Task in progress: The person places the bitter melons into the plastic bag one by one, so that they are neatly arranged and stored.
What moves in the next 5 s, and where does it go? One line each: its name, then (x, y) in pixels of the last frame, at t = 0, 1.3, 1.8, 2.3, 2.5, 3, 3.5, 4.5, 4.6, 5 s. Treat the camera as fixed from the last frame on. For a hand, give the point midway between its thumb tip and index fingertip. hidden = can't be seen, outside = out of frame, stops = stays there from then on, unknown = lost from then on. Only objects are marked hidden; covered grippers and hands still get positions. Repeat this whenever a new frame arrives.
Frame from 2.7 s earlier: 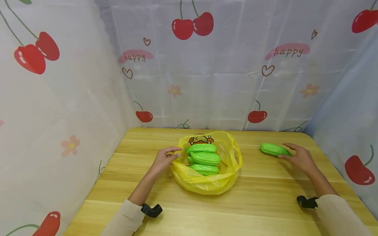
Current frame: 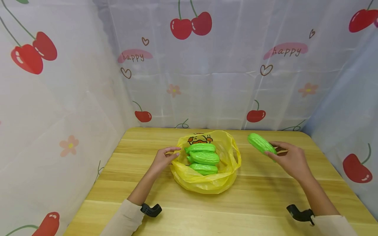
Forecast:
green bitter melon: (262, 144) (238, 148) (225, 146) (219, 148) (216, 148) (220, 149) (223, 148) stops
right hand: (269, 148) (243, 151) (230, 150) (223, 152) (221, 152) (224, 151) (227, 151) stops

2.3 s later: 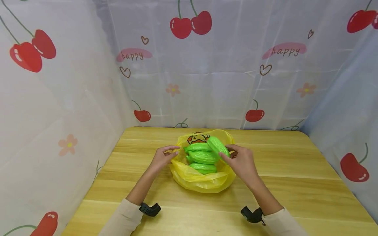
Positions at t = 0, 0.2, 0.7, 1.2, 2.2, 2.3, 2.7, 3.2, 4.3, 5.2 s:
green bitter melon: (218, 147) (216, 147) (219, 148) (223, 148) (223, 149) (224, 149) (224, 150) (223, 152) (223, 156) (222, 157)
right hand: (223, 151) (221, 151) (223, 151) (226, 150) (228, 150) (228, 151) (228, 152) (228, 153) (227, 157) (228, 158)

